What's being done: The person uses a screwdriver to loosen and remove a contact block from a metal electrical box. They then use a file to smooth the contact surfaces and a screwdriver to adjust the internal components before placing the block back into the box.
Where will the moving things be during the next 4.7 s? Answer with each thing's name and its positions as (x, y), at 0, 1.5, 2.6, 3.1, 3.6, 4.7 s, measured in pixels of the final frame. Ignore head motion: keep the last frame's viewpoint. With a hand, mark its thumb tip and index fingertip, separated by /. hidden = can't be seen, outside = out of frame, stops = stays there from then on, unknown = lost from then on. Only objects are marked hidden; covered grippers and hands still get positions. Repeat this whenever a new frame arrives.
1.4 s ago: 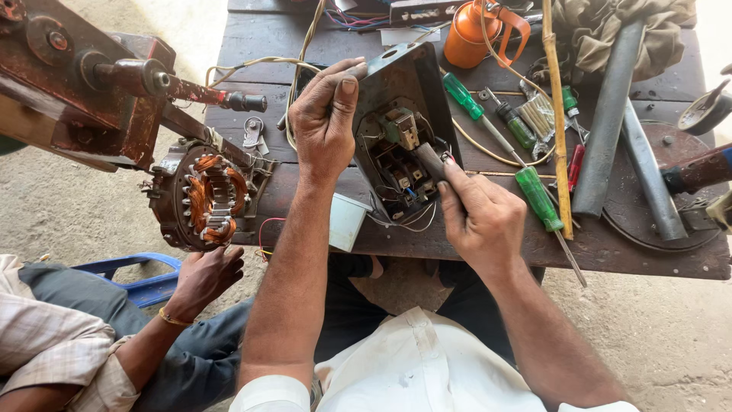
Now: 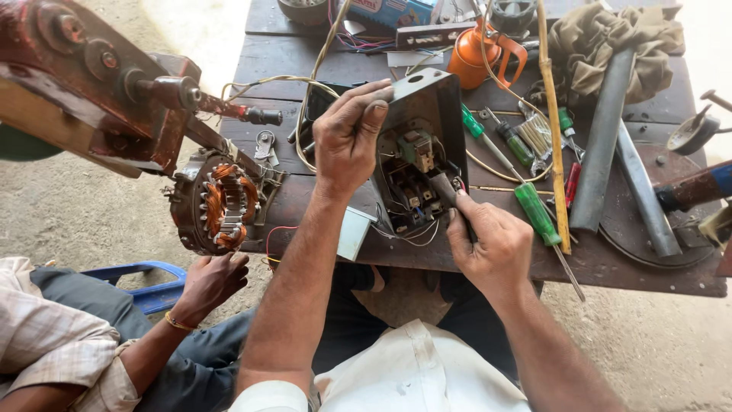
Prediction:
metal electrical box with contact block: (414, 151) (418, 165) (402, 167) stops
folded dark sandpaper strip: (448, 195) (463, 227) (464, 231) (459, 234) (455, 231) hidden
left hand: (382, 100)/(388, 87) (373, 108)/(378, 98) (325, 115)/(327, 121) unknown
right hand: (446, 192)/(449, 178) (476, 234)/(480, 220) (471, 218)/(475, 212) (461, 221)/(466, 213) (457, 219)/(460, 215) (461, 238)/(474, 221)

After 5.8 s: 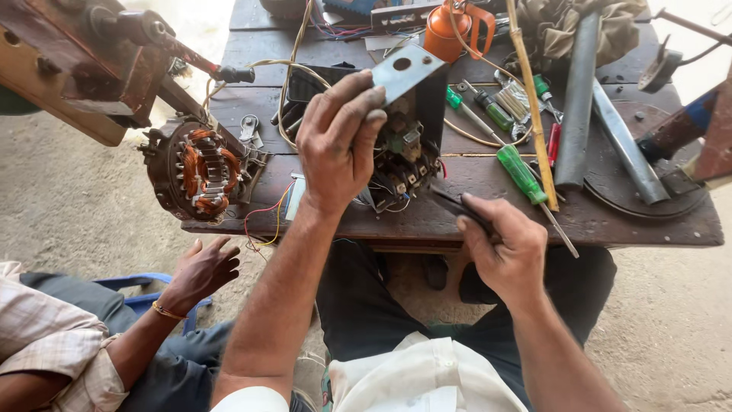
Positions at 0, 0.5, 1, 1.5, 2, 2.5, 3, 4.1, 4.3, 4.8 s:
metal electrical box with contact block: (403, 128) (422, 118) (413, 117) (403, 110) (387, 96) (388, 101) (388, 104) (391, 92) (396, 98) (398, 90)
folded dark sandpaper strip: (460, 208) (435, 192) (431, 192) (423, 190) (413, 165) (428, 177) (408, 179) (440, 159) (437, 171) (433, 167)
left hand: (383, 109)/(377, 89) (407, 131)/(399, 106) (407, 138)/(397, 111) (392, 123)/(385, 100) (364, 87)/(360, 71) (371, 98)/(364, 80) (373, 103)/(368, 85) (368, 90)/(363, 75) (373, 90)/(368, 77) (378, 96)/(372, 80)
right hand: (454, 222)/(460, 202) (423, 186)/(430, 180) (423, 185)/(430, 185) (417, 186)/(425, 184) (406, 165)/(418, 161) (413, 175)/(422, 181) (397, 181)/(407, 177) (424, 154)/(432, 157) (423, 162)/(434, 164) (424, 166)/(433, 168)

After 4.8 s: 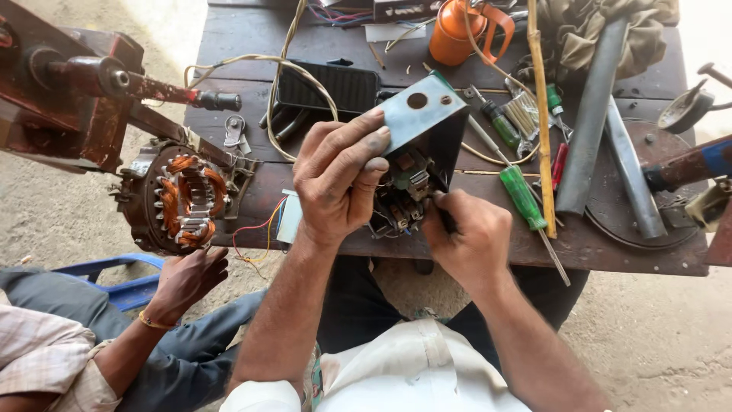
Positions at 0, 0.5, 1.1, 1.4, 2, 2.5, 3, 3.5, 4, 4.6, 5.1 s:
metal electrical box with contact block: (414, 151) (413, 155) (418, 158) (417, 163) (407, 151) (398, 146) (404, 149) (409, 142) (401, 148) stops
folded dark sandpaper strip: (444, 215) (452, 204) (450, 208) (449, 211) (448, 184) (424, 187) (423, 173) (465, 209) (480, 228) (453, 251) (470, 241)
left hand: (391, 159)/(384, 135) (391, 160)/(384, 134) (390, 162)/(385, 135) (388, 153)/(383, 130) (376, 141)/(369, 122) (356, 132)/(363, 122) (361, 143)/(367, 130) (377, 149)/(376, 118) (420, 204)/(394, 132) (480, 285)/(470, 216) (445, 263)/(442, 226)
right hand: (433, 213)/(444, 216) (446, 200)/(452, 206) (445, 200)/(452, 206) (446, 200)/(453, 204) (437, 184)/(446, 179) (418, 192)/(421, 174) (432, 196)/(424, 175) (478, 227)/(473, 203) (474, 250)/(488, 214) (444, 259)/(467, 228) (499, 265)/(492, 219)

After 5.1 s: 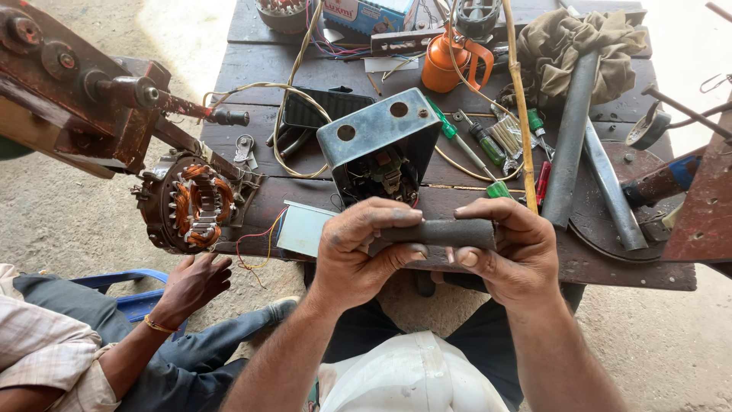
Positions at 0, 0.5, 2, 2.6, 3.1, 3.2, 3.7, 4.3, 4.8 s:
folded dark sandpaper strip: (440, 233) (440, 244) (457, 236) (453, 230) (449, 242) (452, 246) (441, 232) (427, 236) (424, 259)
left hand: (419, 254)/(414, 219) (451, 271)/(429, 214) (430, 238)/(434, 227) (428, 234)/(435, 222) (424, 234)/(433, 223) (427, 235)/(438, 222) (422, 230)/(429, 218) (427, 246)/(424, 230) (409, 262)/(405, 248)
right hand: (466, 254)/(461, 214) (426, 253)/(442, 222) (456, 252)/(464, 226) (468, 235)/(463, 212) (451, 252)/(455, 225) (455, 247)/(457, 220) (445, 242)/(448, 215) (441, 255)/(440, 227) (435, 278)/(425, 246)

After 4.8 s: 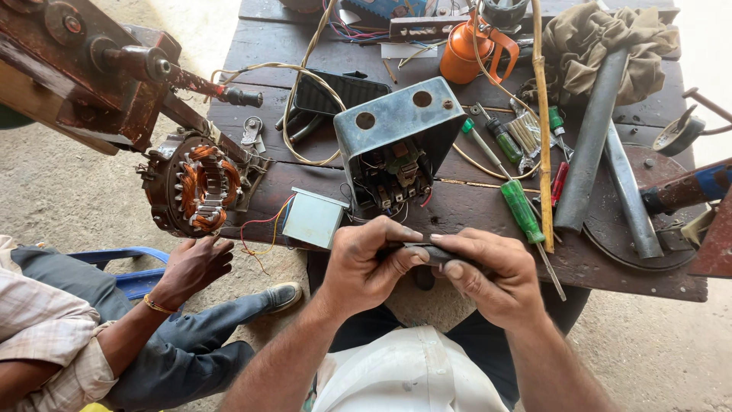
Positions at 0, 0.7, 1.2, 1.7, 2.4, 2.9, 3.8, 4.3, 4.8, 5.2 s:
folded dark sandpaper strip: (437, 254) (430, 174) (421, 173) (420, 178) (422, 176) (434, 199) (415, 186) (410, 188) (422, 201) (397, 192)
left hand: (422, 256)/(418, 242) (426, 130)/(423, 94) (419, 127)/(414, 90) (423, 133)/(421, 97) (421, 128)/(419, 92) (416, 123)/(411, 91) (415, 125)/(409, 92) (414, 124)/(407, 90) (416, 125)/(410, 91) (421, 129)/(413, 94)
right hand: (447, 274)/(438, 241) (426, 181)/(430, 175) (421, 185)/(421, 170) (421, 189)/(421, 177) (424, 188)/(424, 174) (433, 208)/(433, 194) (415, 196)/(416, 186) (409, 195)/(410, 184) (418, 215)/(418, 205) (396, 202)/(398, 192)

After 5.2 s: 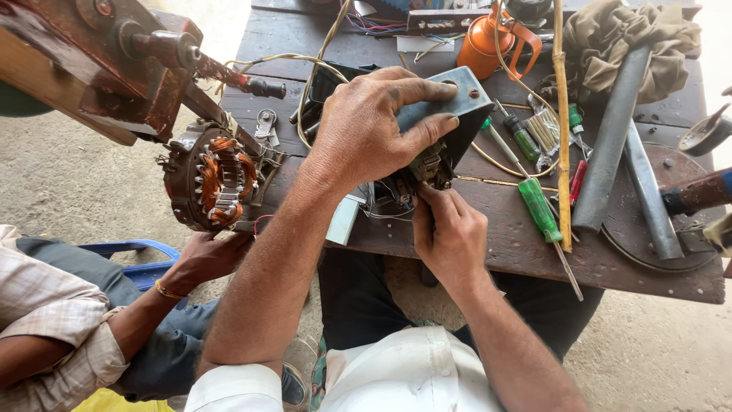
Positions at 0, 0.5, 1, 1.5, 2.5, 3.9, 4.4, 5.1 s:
metal electrical box with contact block: (429, 137) (431, 134) (436, 134) (429, 134) (432, 138) (427, 132) (424, 123) (444, 167)
folded dark sandpaper strip: (421, 189) (417, 186) (417, 187) (425, 202) (411, 200) (468, 210) (529, 222) (536, 210)
left hand: (455, 125)/(445, 88) (454, 125)/(445, 88) (457, 126)/(449, 89) (458, 131)/(450, 92) (457, 133)/(451, 94) (389, 113)/(436, 71) (387, 95)/(433, 59) (477, 115)/(505, 120)
right hand: (420, 199)/(421, 189) (421, 201)/(420, 188) (422, 201)/(420, 191) (428, 229)/(431, 214) (412, 219)/(414, 203) (468, 233)/(472, 220) (522, 239)/(534, 225) (533, 230)/(548, 212)

